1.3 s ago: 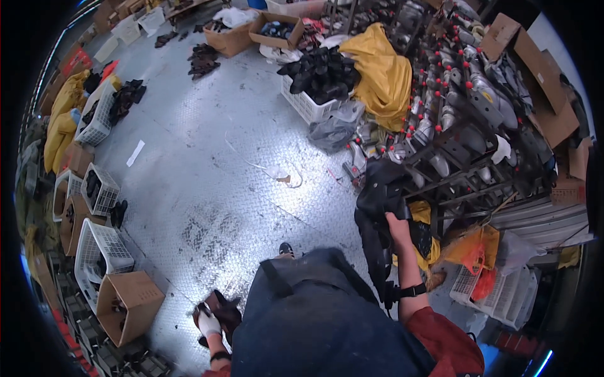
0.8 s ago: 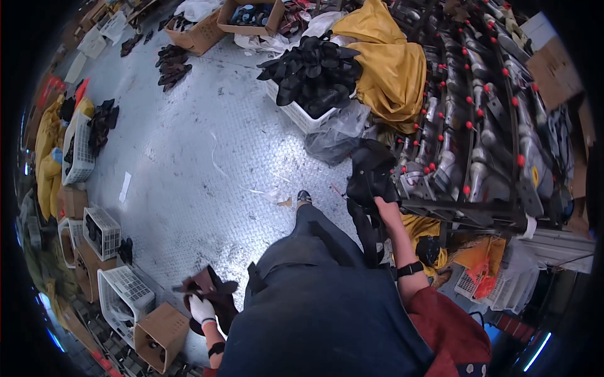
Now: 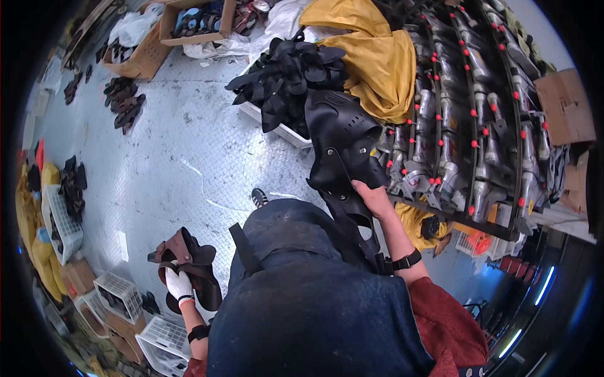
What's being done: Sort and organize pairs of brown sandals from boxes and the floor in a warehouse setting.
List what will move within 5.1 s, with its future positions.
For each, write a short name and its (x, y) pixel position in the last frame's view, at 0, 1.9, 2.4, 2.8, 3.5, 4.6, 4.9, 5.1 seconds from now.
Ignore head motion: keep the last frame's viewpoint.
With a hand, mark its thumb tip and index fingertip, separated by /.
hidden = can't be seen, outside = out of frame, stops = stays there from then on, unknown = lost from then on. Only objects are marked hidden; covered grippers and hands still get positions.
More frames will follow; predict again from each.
bunch of black sandals: (343, 149) (316, 346) (389, 354) (398, 365) (404, 362) (393, 364) (397, 365) (404, 364)
brown sandal with studded strap: (183, 251) hidden (454, 333) (447, 361) (448, 361) (437, 367) (433, 374) (432, 375)
brown sandal: (179, 286) hidden (452, 330) (452, 354) (451, 359) (445, 366) (440, 371) (439, 372)
brown sandal: (206, 286) hidden (445, 334) (444, 359) (445, 362) (440, 368) (435, 373) (435, 374)
left hand: (180, 271)/(177, 264) (424, 234)/(425, 228) (456, 329)/(456, 331) (451, 355)/(450, 358) (450, 359)/(449, 360) (442, 366)/(440, 367) (436, 372)/(435, 373) (436, 372)/(434, 374)
right hand: (354, 184)/(354, 165) (335, 360)/(327, 358) (403, 368)/(399, 365) (414, 376)/(410, 373) (415, 375)/(412, 373) (406, 374)/(403, 373) (408, 376)/(405, 375) outside/(409, 376)

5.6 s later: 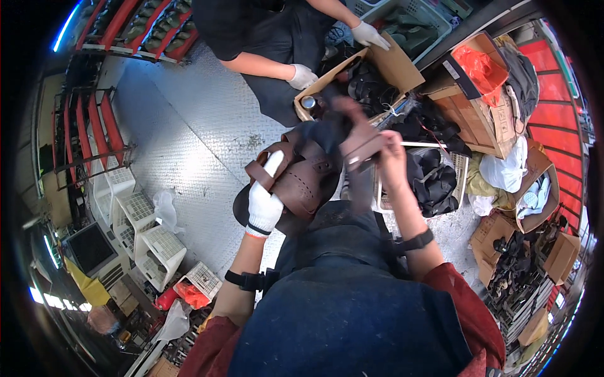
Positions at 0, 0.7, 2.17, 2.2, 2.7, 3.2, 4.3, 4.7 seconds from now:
brown sandal with studded strap: (360, 146) (384, 120) (369, 122) (372, 124) (401, 230) (357, 336) (316, 358) outside
brown sandal: (269, 174) (238, 148) (213, 147) (214, 144) (299, 135) (309, 184) (431, 340) (418, 344)
brown sandal: (308, 174) (288, 152) (253, 160) (255, 159) (304, 165) (307, 203) (418, 340) (404, 346)
left hand: (282, 184)/(279, 156) (256, 181)/(240, 155) (220, 183)/(222, 167) (220, 180)/(224, 164) (281, 145)/(293, 134) (316, 192)/(317, 195) (425, 340)/(423, 339) (410, 347)/(411, 344)
right hand: (377, 142)/(380, 135) (410, 127)/(415, 123) (403, 157)/(415, 156) (405, 163)/(416, 162) (405, 291)/(407, 300) (354, 362)/(356, 364) (309, 366)/(307, 368) outside

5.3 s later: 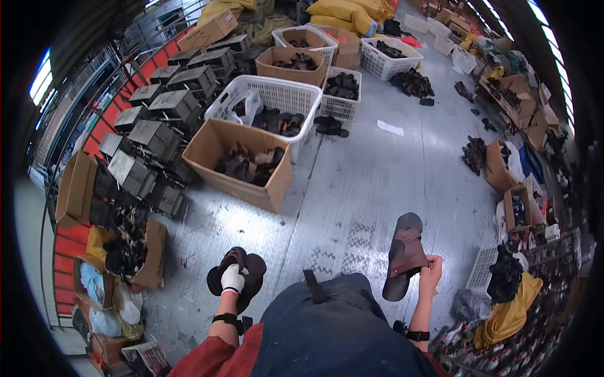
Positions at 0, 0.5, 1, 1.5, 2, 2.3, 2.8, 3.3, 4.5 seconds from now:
brown sandal with studded strap: (404, 256) (386, 160) (373, 111) (351, 75) (312, 43) (309, 49) hidden hidden hidden
brown sandal: (226, 269) (249, 289) (275, 183) (278, 119) (308, 157) (291, 101) (329, 18) (366, 26) (446, 66)
brown sandal: (250, 278) (275, 290) (296, 182) (297, 120) (320, 153) (307, 101) (343, 24) (377, 35) (449, 73)
left hand: (241, 276)/(245, 274) (260, 275)/(255, 276) (289, 180)/(291, 181) (287, 121)/(291, 119) (319, 154)/(321, 153) (294, 102)/(297, 100) (328, 25)/(329, 24) (360, 33)/(361, 31) (441, 60)/(442, 62)
right hand: (422, 260)/(426, 259) (403, 146)/(405, 143) (385, 94)/(386, 91) (367, 59)/(367, 56) (342, 25)/(343, 20) (384, 87)/(385, 89) (393, 106)/(394, 108) (403, 133)/(404, 137) (515, 66)/(526, 64)

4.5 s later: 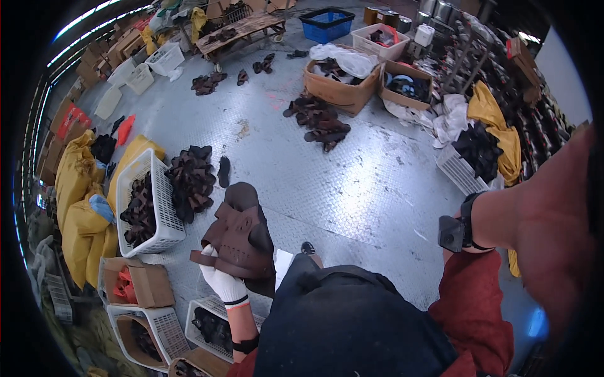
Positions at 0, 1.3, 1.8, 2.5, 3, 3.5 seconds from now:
brown sandal: (224, 236) (198, 63) (195, 41) (225, 37) (249, 61) (256, 80)
brown sandal: (249, 240) (210, 67) (210, 48) (247, 47) (276, 77) (272, 80)
left hand: (209, 252)/(211, 243) (203, 77)/(197, 76) (203, 52)/(199, 50) (220, 45)/(220, 45) (249, 70)/(250, 69) (251, 87)/(252, 89)

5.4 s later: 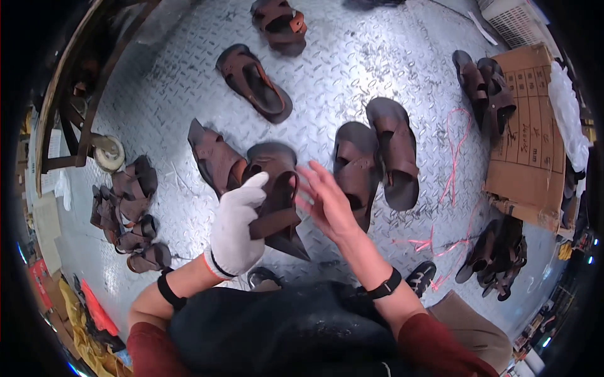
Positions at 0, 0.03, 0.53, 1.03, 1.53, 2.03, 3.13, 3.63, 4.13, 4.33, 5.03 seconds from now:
brown sandal: (356, 172) (356, 172) (356, 172) (356, 172) (347, 179) (344, 179) (483, 225) (484, 234) stops
brown sandal: (394, 151) (394, 151) (394, 151) (394, 151) (394, 151) (394, 151) (394, 151) (393, 151) (385, 152) (384, 155) (369, 185)
brown sandal: (274, 196) (274, 198) (280, 194) (300, 176) (305, 177) (301, 178) (471, 221) stops
brown sandal with orange lining: (279, 25) (279, 25) (279, 25) (279, 25) (279, 25) (279, 25) (279, 25) (279, 25) (273, 19) (277, 33) (317, 173)
left hand: (256, 214)/(263, 199) (257, 224)/(262, 222) (264, 260)/(254, 253) (271, 233)/(280, 215) (291, 201)/(285, 170) (289, 206)/(284, 180) (290, 224)/(296, 215) (293, 214)/(298, 203) (283, 43)/(280, 27) (297, 60)/(295, 51) (308, 194)/(308, 180)
right hand: (317, 178)/(308, 173) (315, 180)/(307, 170) (313, 177)/(304, 153) (324, 192)/(344, 161) (314, 207)/(351, 173) (308, 209)/(345, 175) (486, 237)/(486, 219) (405, 162)/(404, 135) (367, 174)/(392, 147) (372, 173)/(394, 148) (384, 202)/(395, 179)

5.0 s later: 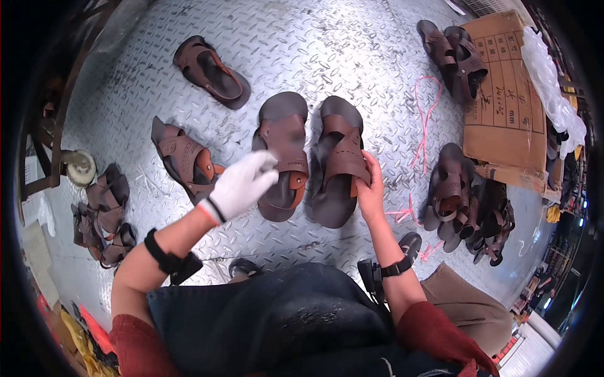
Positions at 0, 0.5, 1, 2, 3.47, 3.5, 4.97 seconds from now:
brown sandal: (338, 160) (339, 159) (352, 150) (335, 138) (456, 178) stops
brown sandal with orange lining: (282, 154) (281, 160) (303, 180) (294, 177) (437, 196) stops
left hand: (274, 176)/(273, 162) (288, 141)/(286, 119) (299, 168)/(304, 120) (266, 167)/(269, 139) (276, 188)/(279, 165) (272, 193)/(274, 171) (186, 178)/(175, 156)
right hand: (357, 175)/(365, 151) (353, 185)/(361, 151) (322, 161)/(330, 144) (308, 170)/(310, 135) (439, 171)/(453, 148) (445, 157)/(460, 136) (364, 135)/(377, 112)

